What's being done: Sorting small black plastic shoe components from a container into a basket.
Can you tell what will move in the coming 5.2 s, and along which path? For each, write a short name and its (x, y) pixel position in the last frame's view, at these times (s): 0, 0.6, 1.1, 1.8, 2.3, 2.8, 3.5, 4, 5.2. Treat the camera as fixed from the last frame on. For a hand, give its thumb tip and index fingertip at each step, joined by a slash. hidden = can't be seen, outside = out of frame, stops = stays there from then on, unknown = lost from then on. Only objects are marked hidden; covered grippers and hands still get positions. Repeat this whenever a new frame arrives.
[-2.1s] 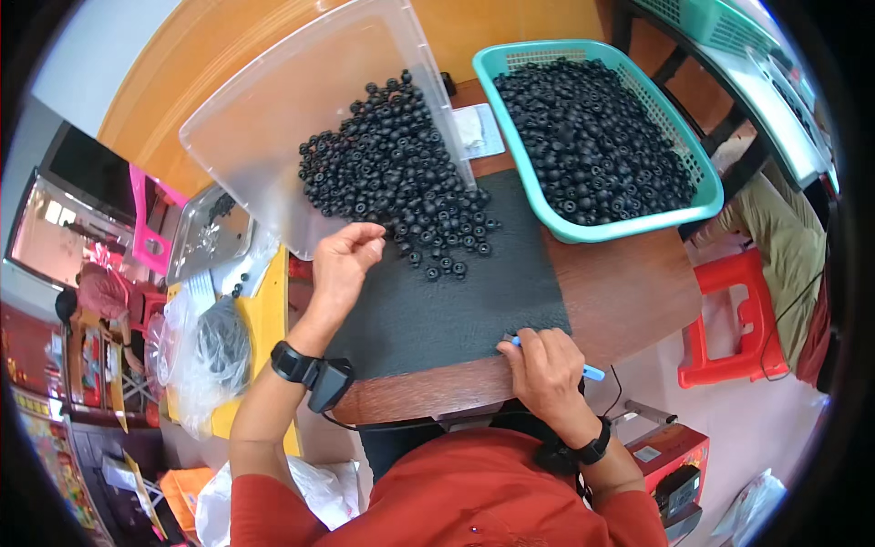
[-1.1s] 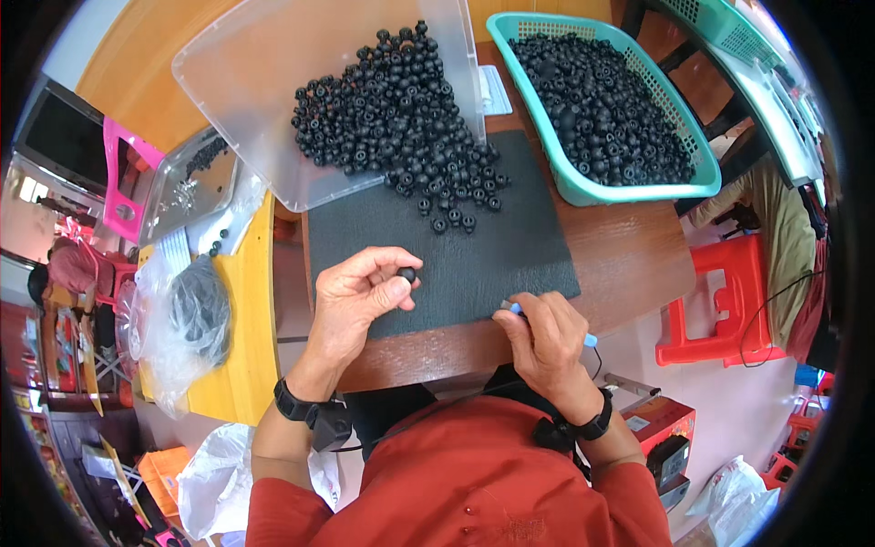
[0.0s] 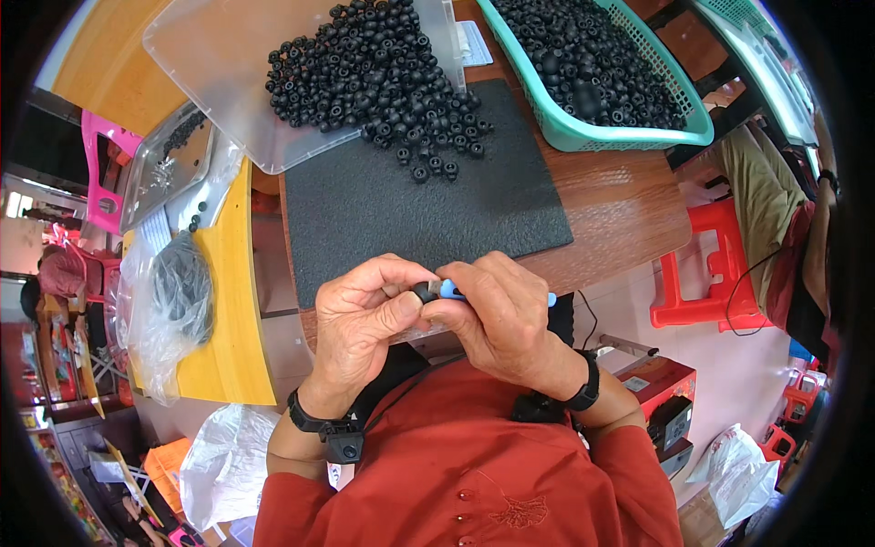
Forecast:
blue utility knife: (489, 294) (488, 296) (489, 292) (503, 290) (509, 284) (505, 285) (515, 266) (496, 280) (496, 287)
small black plastic component: (425, 291) (422, 291) (426, 289) (373, 240) hidden hidden hidden hidden hidden
small black plastic component: (420, 174) (420, 174) (420, 174) (420, 174) (420, 174) (416, 176) (423, 243) (435, 274) (439, 283)
left hand: (418, 301)/(428, 275) (419, 296)/(426, 274) (424, 297)/(427, 272) (359, 229)/(380, 233) (397, 168)/(401, 175) (419, 182)/(409, 170) (418, 243)/(426, 231) (426, 286)/(429, 260) (436, 292)/(439, 268)
right hand: (421, 310)/(447, 279) (428, 309)/(449, 285) (425, 306)/(450, 278) (443, 296)/(462, 282) (451, 289)/(472, 275) (445, 291)/(466, 277) (454, 269)/(477, 250) (431, 294)/(455, 268) (434, 300)/(459, 271)

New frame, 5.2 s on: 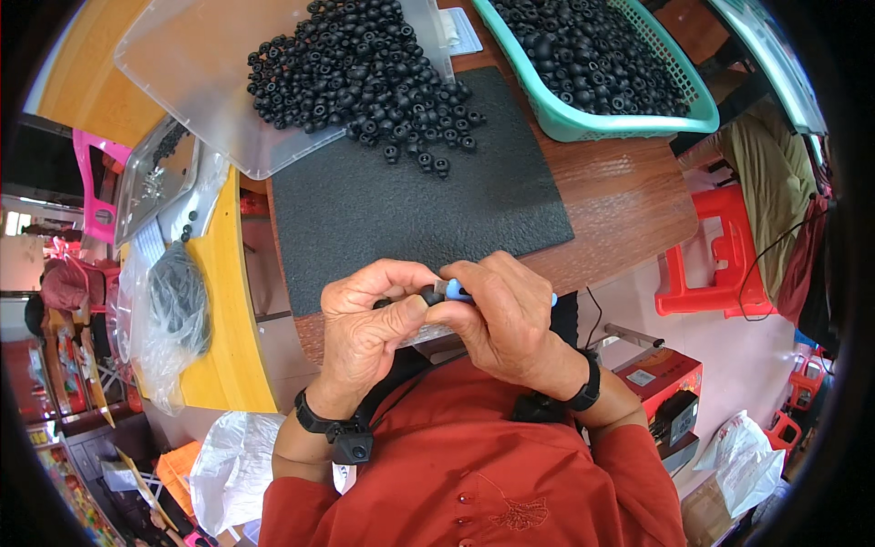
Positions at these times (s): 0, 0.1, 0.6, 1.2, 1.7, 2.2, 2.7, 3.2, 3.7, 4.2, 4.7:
blue utility knife: (492, 294) (493, 295) (496, 299) (494, 298) (493, 303) (487, 295) (493, 295) (504, 283) (508, 285) (485, 276) (481, 291)
small black plastic component: (431, 294) (431, 295) (432, 301) (432, 301) (433, 300) (433, 296) (400, 269) hidden hidden hidden hidden
small black plastic component: (391, 153) (391, 153) (391, 153) (391, 153) (391, 153) (391, 153) (391, 153) (391, 153) (402, 164) (404, 279) (408, 295)
left hand: (427, 303)/(431, 275) (426, 305)/(430, 277) (428, 310)/(433, 287) (427, 312)/(435, 289) (429, 306)/(436, 286) (427, 305)/(430, 278) (387, 259)/(408, 260) (377, 152)/(369, 162) (401, 175)/(391, 168) (415, 293)/(410, 266) (404, 303)/(411, 274)
right hand: (427, 309)/(452, 278) (427, 311)/(452, 279) (428, 315)/(454, 283) (427, 316)/(451, 285) (427, 317)/(451, 292) (425, 318)/(450, 282) (432, 308)/(451, 291) (439, 294)/(461, 276) (442, 291)/(464, 275) (424, 282)/(444, 262) (415, 311)/(439, 280)

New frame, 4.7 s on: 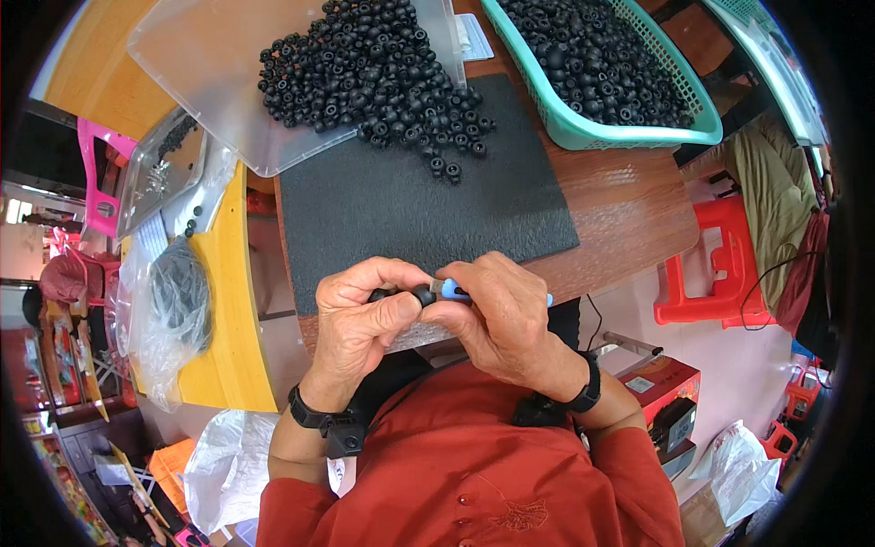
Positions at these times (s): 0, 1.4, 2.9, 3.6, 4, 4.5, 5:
blue utility knife: (489, 294) (490, 298) (508, 291) (536, 284) (552, 280) stops
small black plastic component: (422, 294) (431, 296) (451, 257) hidden hidden hidden hidden
small black plastic component: (453, 171) (453, 171) (453, 171) (453, 171) (453, 171) (453, 174) (459, 199)
left hand: (413, 303)/(420, 275) (424, 307)/(424, 279) (416, 259)/(428, 253) (685, 36)/(654, 61) (514, 22)/(514, 34) (453, 185)/(445, 165) (456, 214)/(459, 196)
right hand: (423, 312)/(448, 281) (424, 316)/(448, 282) (444, 296)/(470, 285) (476, 273)/(501, 273) (487, 273)/(509, 276) (494, 268)/(512, 263) (492, 266)/(511, 257)

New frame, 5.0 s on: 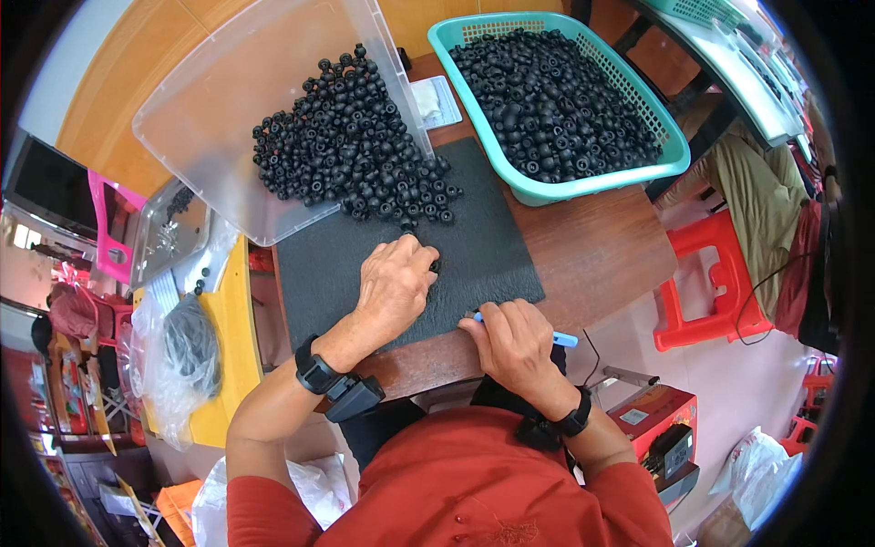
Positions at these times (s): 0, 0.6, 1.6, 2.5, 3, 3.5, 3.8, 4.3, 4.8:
blue utility knife: (522, 328) (514, 334) (470, 353) (469, 353) (469, 356) (483, 349) (494, 342) (499, 338) (479, 340)
small black plastic component: (433, 264) (428, 308) (413, 355) (411, 357) (416, 357) (379, 313) hidden hidden hidden
small black plastic component: hidden (408, 239) (408, 239) (408, 239) (408, 239) (408, 239) (408, 239) (421, 249) (406, 343)
left hand: (433, 276)/(434, 260) (432, 319)/(431, 300) (415, 367)/(419, 339) (411, 366)/(415, 339) (415, 366)/(417, 339) (369, 303)/(384, 300) (402, 236)/(392, 244) (422, 252)/(408, 246) (406, 356)/(405, 329)
right hand: (466, 322)/(482, 313) (462, 330)/(480, 318) (415, 369)/(433, 342) (414, 377)/(437, 343) (414, 369)/(432, 341) (429, 356)/(446, 343) (439, 345)/(455, 331) (446, 339)/(464, 325) (423, 352)/(441, 330)

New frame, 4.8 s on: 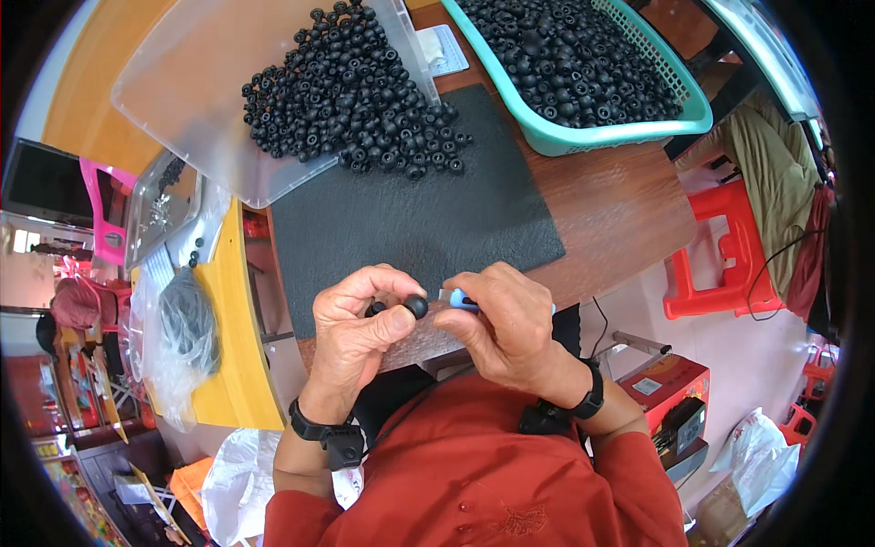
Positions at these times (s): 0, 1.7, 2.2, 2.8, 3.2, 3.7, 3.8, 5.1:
blue utility knife: (496, 302) (486, 307) (502, 303) (513, 298) (506, 303) (515, 295) (514, 293) (484, 301)
small black plastic component: hidden hidden hidden (419, 186) (422, 199) (425, 214) (414, 238) (419, 300)
left hand: (414, 322)/(412, 290) (413, 318)/(412, 291) (373, 200)/(384, 214) (408, 199)/(407, 184) (434, 178)/(401, 190) (427, 213)/(429, 209) (410, 236)/(426, 225) (411, 315)/(418, 283)
right hand: (434, 316)/(454, 290) (425, 330)/(444, 298) (446, 314)/(461, 292) (452, 305)/(469, 284) (447, 310)/(463, 292) (458, 299)/(475, 283) (458, 296)/(474, 280) (420, 318)/(442, 286)

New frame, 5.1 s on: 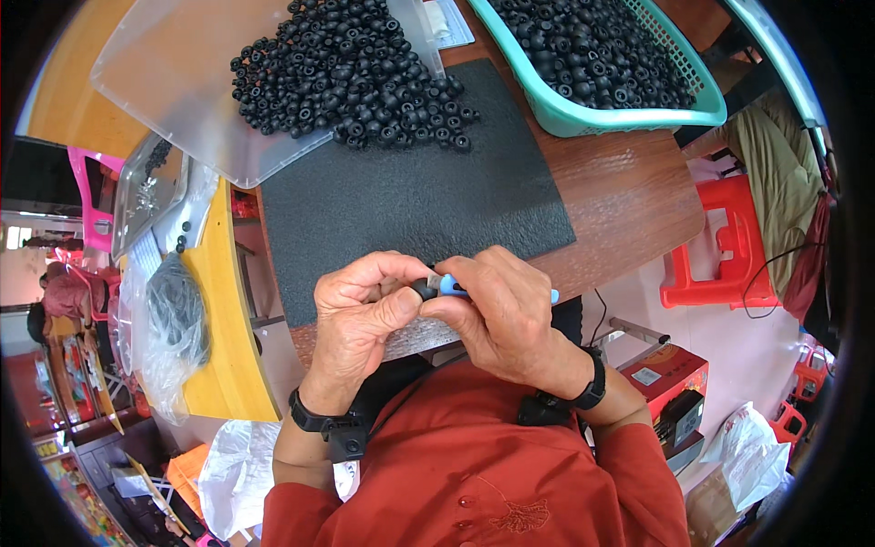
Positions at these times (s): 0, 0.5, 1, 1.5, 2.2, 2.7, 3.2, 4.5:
blue utility knife: (492, 290) (492, 304) (490, 293) (493, 297) (526, 256) (520, 244) (523, 236) (521, 232)
small black plastic component: (422, 289) (425, 298) (428, 295) (430, 296) (375, 264) hidden hidden hidden
left hand: (414, 305)/(421, 269) (418, 308)/(426, 280) (430, 308)/(428, 273) (430, 307)/(427, 282) (368, 262)/(382, 247) (435, 277)/(426, 256) (513, 198)/(500, 180) unknown
right hand: (423, 307)/(447, 273) (426, 316)/(449, 290) (426, 313)/(450, 275) (426, 315)/(450, 276) (462, 252)/(485, 234) (461, 241)/(479, 224) (455, 225)/(477, 222) (475, 224)/(493, 221)

